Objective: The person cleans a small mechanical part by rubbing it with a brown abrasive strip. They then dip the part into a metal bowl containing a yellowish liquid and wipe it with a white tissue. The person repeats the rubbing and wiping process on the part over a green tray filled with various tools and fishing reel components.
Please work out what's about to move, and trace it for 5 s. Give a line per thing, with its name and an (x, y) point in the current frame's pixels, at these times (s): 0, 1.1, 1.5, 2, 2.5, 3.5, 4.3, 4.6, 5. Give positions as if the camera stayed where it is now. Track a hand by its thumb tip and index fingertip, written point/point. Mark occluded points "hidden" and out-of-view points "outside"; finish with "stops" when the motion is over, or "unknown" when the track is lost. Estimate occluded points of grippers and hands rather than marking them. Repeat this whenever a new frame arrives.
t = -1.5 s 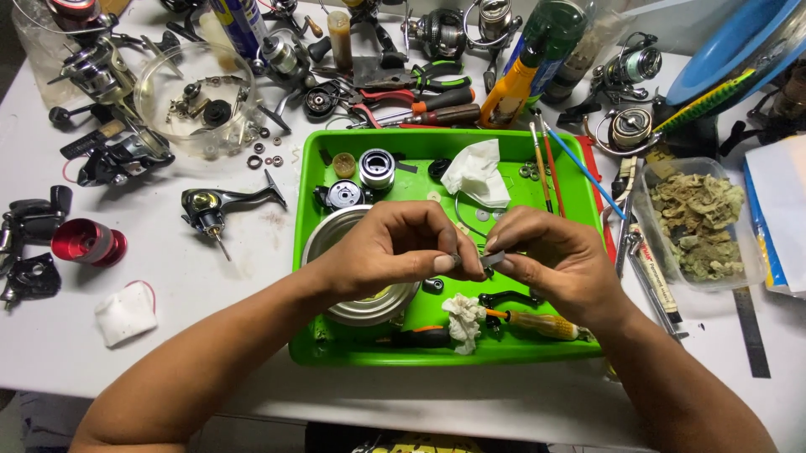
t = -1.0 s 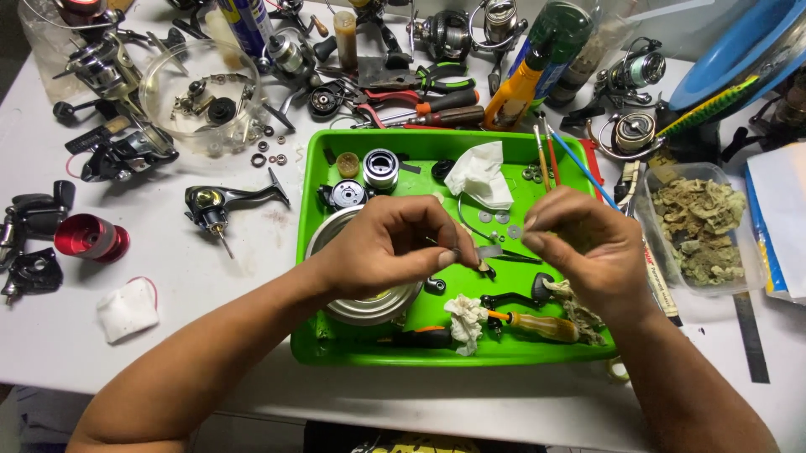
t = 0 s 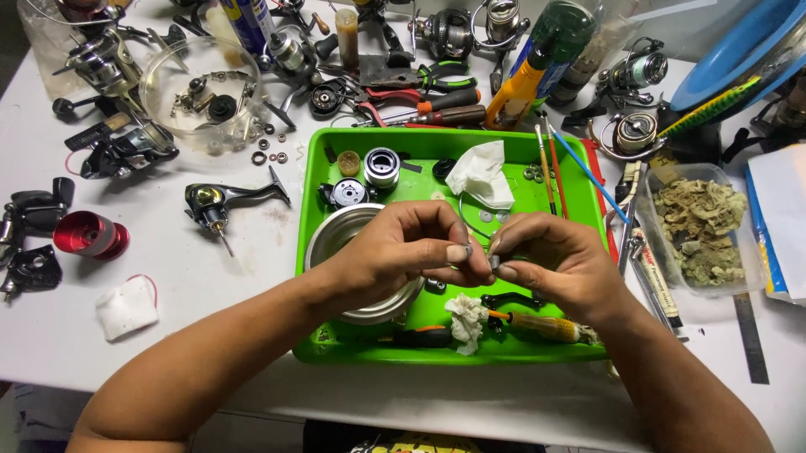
small abrasive strip: (495, 262) (487, 257) (482, 256) (481, 250) (481, 254) (481, 252) (480, 244) stops
right hand: (504, 272)/(500, 248) (498, 262)/(493, 245) (487, 256)/(485, 244) (492, 251)/(484, 248) (485, 260)/(482, 256) (485, 255)/(481, 254) (481, 242)/(477, 253) (484, 244)/(479, 251) (492, 246)/(486, 253)

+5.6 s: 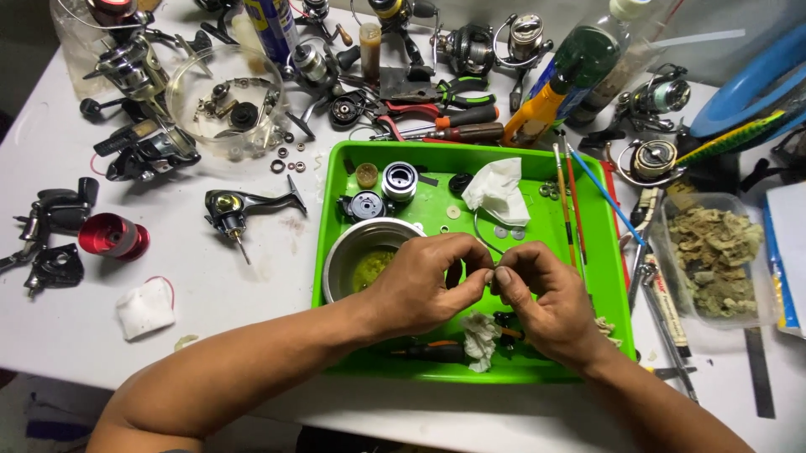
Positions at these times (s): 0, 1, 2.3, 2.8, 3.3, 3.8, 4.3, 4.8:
small metal reel part: (492, 273) (486, 276) (484, 282) stops
left hand: (489, 271)/(489, 268) (481, 281)/(483, 278) (479, 283)/(480, 279) (479, 288)/(480, 284) stops
right hand: (503, 271)/(499, 272) (495, 271)/(490, 275) (493, 277)/(489, 275) stops

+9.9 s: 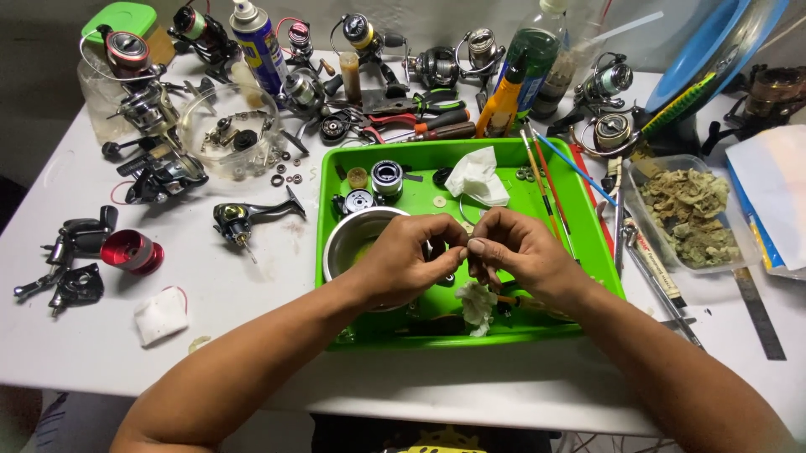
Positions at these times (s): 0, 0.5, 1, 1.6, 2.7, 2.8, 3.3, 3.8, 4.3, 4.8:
small abrasive strip: (470, 243) (470, 243) (482, 217) (469, 244) (469, 232) stops
right hand: (473, 245)/(472, 247) (473, 244)/(471, 247) (487, 219)/(483, 227) (472, 243)/(470, 247) (474, 234)/(470, 240) stops

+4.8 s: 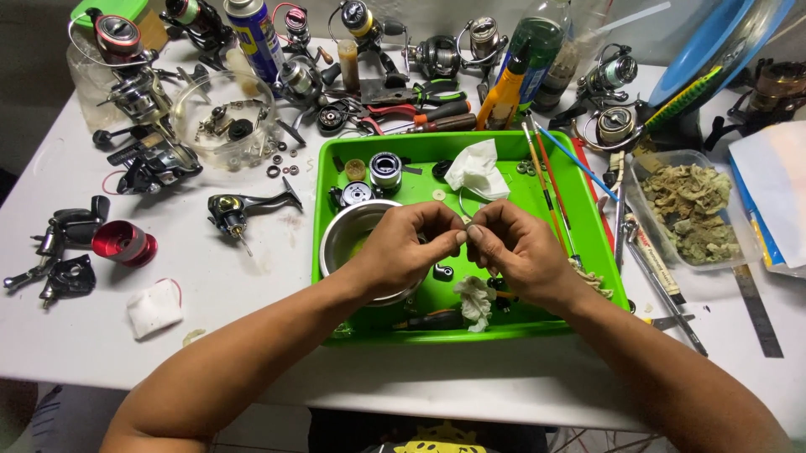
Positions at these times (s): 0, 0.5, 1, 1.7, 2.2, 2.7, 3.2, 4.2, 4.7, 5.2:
right hand: (473, 229)/(469, 236) (473, 230)/(470, 237) (474, 229)/(472, 242) (483, 216)/(478, 223) (471, 230)/(470, 228) (472, 228)/(467, 233) (470, 232)/(467, 237) (470, 231)/(467, 238) (477, 221)/(468, 221) (472, 226)/(475, 227)

